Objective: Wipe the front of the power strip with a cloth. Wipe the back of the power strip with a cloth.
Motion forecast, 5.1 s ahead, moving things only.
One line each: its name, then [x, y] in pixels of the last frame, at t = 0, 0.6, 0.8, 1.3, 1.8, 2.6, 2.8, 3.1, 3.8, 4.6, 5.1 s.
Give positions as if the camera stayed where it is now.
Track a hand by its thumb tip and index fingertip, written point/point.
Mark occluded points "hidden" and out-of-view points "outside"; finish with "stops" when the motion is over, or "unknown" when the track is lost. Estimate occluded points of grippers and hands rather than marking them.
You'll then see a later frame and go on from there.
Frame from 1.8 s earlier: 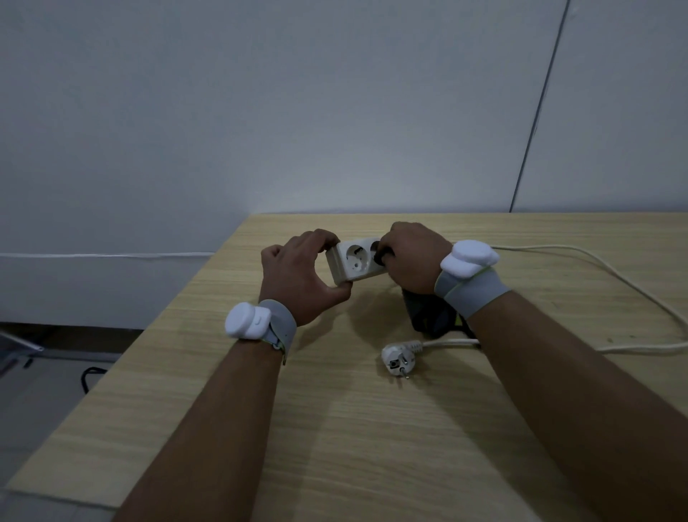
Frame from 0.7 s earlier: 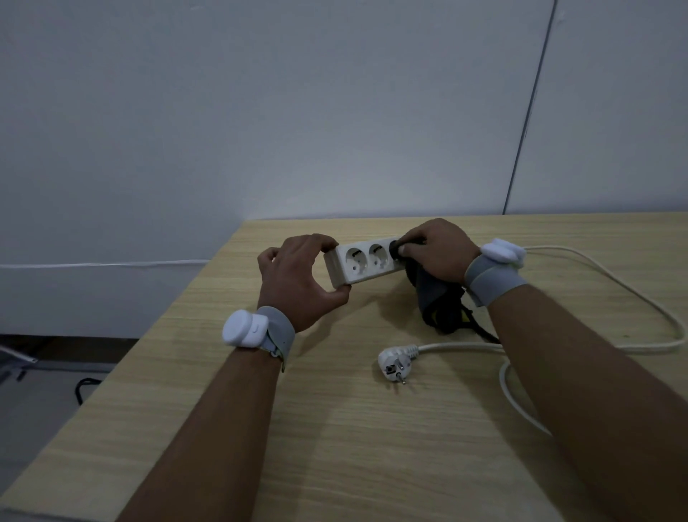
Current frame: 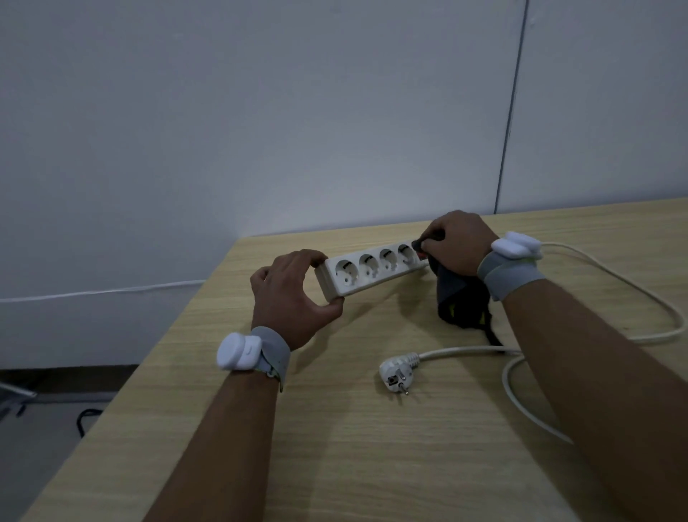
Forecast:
white power strip: [374, 267] [373, 270] [373, 271] [372, 270] [366, 271] [358, 272] [356, 273] [360, 272] [357, 273] [351, 279] [353, 276]
dark grey and yellow cloth: [459, 295] [442, 309] [451, 306] [454, 295] [456, 290] [439, 302] [423, 303] [442, 290] [427, 300] [409, 311] [408, 304]
left hand: [341, 297]/[326, 261] [342, 299]/[326, 263] [341, 298]/[323, 262] [342, 297]/[321, 269] [329, 286]/[310, 288] [312, 276]/[308, 297] [310, 278]/[306, 300] [311, 279]/[307, 300] [313, 281]/[306, 303] [314, 283]/[311, 305] [314, 283]/[312, 303]
right hand: [421, 241]/[420, 244] [406, 253]/[402, 254] [415, 252]/[406, 252] [427, 241]/[416, 241] [444, 233]/[439, 231] [410, 247]/[401, 244] [396, 246]/[384, 241] [433, 232]/[426, 228] [408, 251]/[403, 238] [378, 265]/[364, 257] [392, 257]/[383, 246]

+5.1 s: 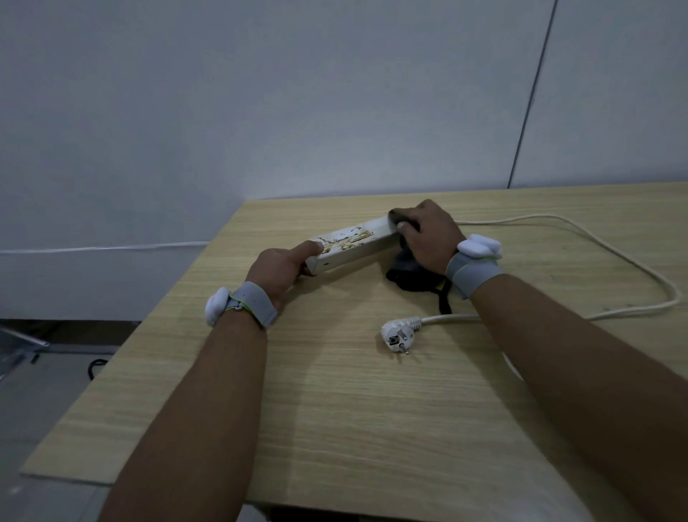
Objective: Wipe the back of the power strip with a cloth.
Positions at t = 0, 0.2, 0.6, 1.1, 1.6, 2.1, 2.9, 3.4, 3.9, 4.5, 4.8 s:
white power strip: [360, 239] [357, 243] [360, 240] [360, 241] [361, 239] [362, 239] [361, 239] [354, 245] [347, 248] [344, 248] [365, 242]
dark grey and yellow cloth: [414, 271] [406, 282] [415, 279] [422, 287] [425, 283] [426, 285] [419, 266] [407, 284] [407, 289] [392, 296] [412, 281]
right hand: [401, 223]/[392, 212] [382, 234]/[368, 220] [387, 237]/[383, 223] [389, 240]/[380, 232] [393, 235]/[385, 226] [399, 237]/[400, 230] [401, 210]/[409, 204] [377, 237]/[375, 226] [373, 243]/[373, 233] [351, 242]/[342, 230] [395, 224]/[393, 214]

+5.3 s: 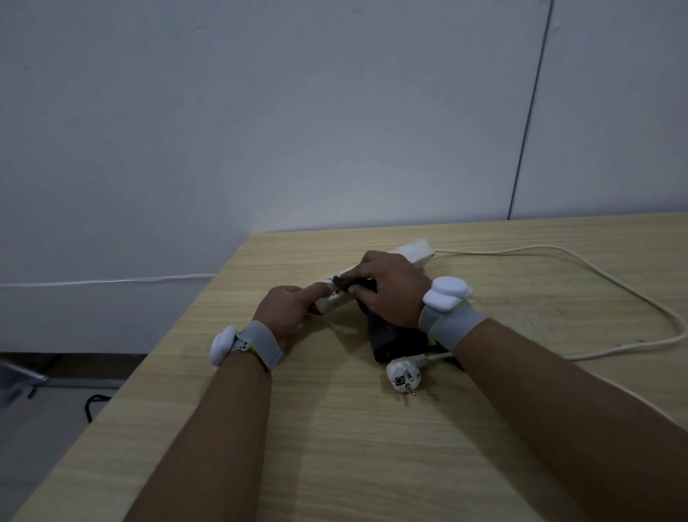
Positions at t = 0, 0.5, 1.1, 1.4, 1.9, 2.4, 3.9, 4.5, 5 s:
white power strip: [342, 293] [349, 286] [372, 276] [372, 276] [352, 282] [370, 273] [346, 281] [349, 281] [357, 270]
dark grey and yellow cloth: [393, 335] [400, 331] [427, 297] [411, 304] [377, 251] [415, 292] [380, 287] [369, 271] [376, 264]
left hand: [333, 285]/[325, 307] [335, 285]/[327, 306] [335, 283]/[327, 305] [337, 285]/[330, 306] [331, 283]/[325, 306] [336, 284]/[329, 306] [330, 282]/[323, 306] [332, 280]/[325, 304] [346, 275]/[325, 266]
right hand: [355, 282]/[344, 271] [363, 275]/[353, 265] [419, 233]/[426, 231] [399, 246]/[406, 242] [358, 267]/[366, 263] [412, 248]/[423, 251] [378, 232]/[380, 241] [357, 285]/[359, 262] [371, 275]/[370, 245]

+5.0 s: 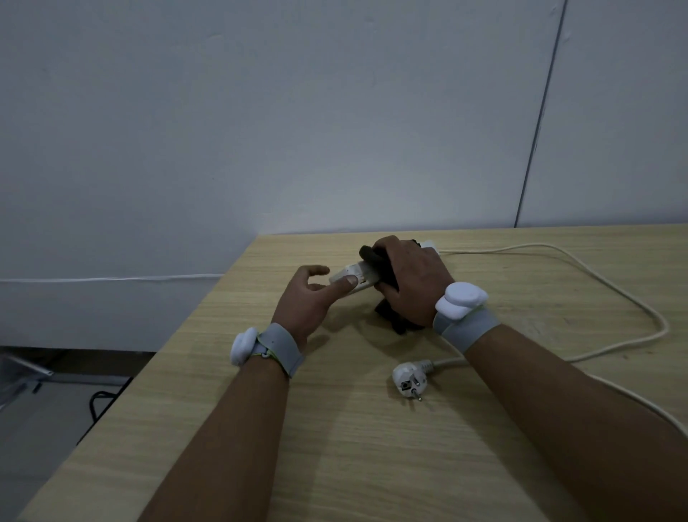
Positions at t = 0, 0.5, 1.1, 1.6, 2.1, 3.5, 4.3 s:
white power strip: [364, 274] [364, 269] [345, 275] [406, 250] [370, 269] [361, 255] [355, 259]
dark grey and yellow cloth: [384, 269] [389, 262] [375, 248] [367, 251] [395, 295] [361, 330] [373, 313]
left hand: [354, 279]/[333, 270] [352, 289]/[326, 240] [350, 283]/[336, 263] [351, 284]/[338, 265] [355, 285]/[340, 264] [338, 270]/[319, 261] [340, 274]/[322, 263]
right hand: [378, 280]/[378, 249] [381, 276]/[384, 243] [364, 278]/[345, 244] [379, 286]/[335, 256] [403, 275]/[380, 239] [360, 292]/[341, 287] [382, 280]/[346, 267]

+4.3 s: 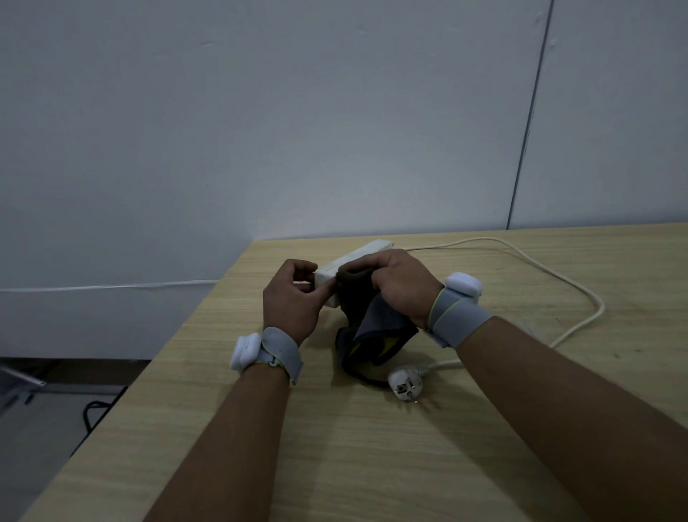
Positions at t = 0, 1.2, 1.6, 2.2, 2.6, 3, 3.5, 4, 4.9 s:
white power strip: [350, 263] [338, 292] [333, 308] [345, 292] [342, 297] [339, 306] [347, 301] [363, 282] [362, 274]
dark grey and yellow cloth: [369, 316] [385, 300] [369, 299] [396, 317] [390, 325] [392, 336] [399, 331] [404, 327] [400, 325]
left hand: [335, 278]/[317, 267] [349, 284]/[322, 261] [339, 272]/[323, 260] [322, 274]/[319, 265] [310, 290]/[322, 269] [314, 294]/[319, 262] [336, 292]/[329, 254] [341, 291]/[336, 256] [326, 283]/[323, 260]
right hand: [378, 282]/[341, 270] [384, 264]/[367, 262] [366, 258]/[352, 255] [367, 273]/[355, 269] [361, 283]/[345, 277] [353, 296]/[333, 290] [369, 283]/[352, 276] [379, 272]/[366, 268] [387, 273]/[394, 283]

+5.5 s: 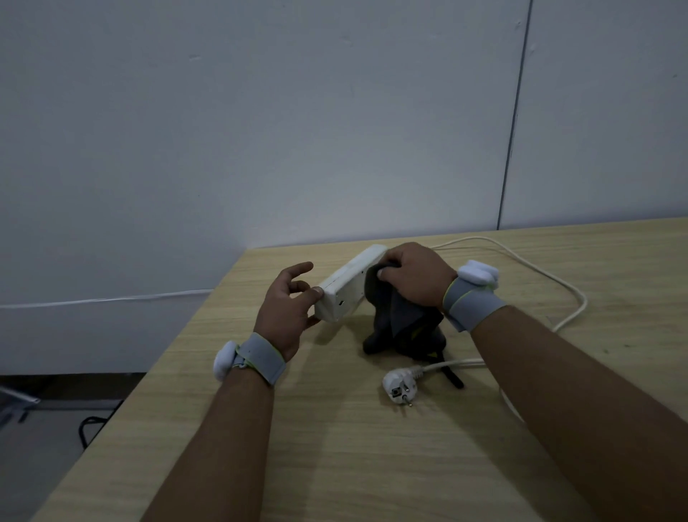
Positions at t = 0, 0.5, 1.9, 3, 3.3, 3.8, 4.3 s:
white power strip: [353, 281] [355, 284] [352, 286] [372, 279] [374, 277] [366, 287] [349, 295]
dark grey and yellow cloth: [403, 320] [415, 318] [415, 334] [400, 324] [399, 327] [423, 303] [386, 320]
left hand: [317, 292]/[314, 266] [320, 313]/[330, 271] [331, 321]/[306, 307] [364, 315]/[329, 277] [362, 304]/[338, 295] [353, 312]/[337, 300] [359, 310]/[340, 299]
right hand: [381, 270]/[381, 271] [395, 270]/[396, 273] [368, 299]/[377, 293] [377, 275]/[387, 285] [382, 277]/[386, 283] [388, 264]/[399, 263] [351, 268]/[351, 261]

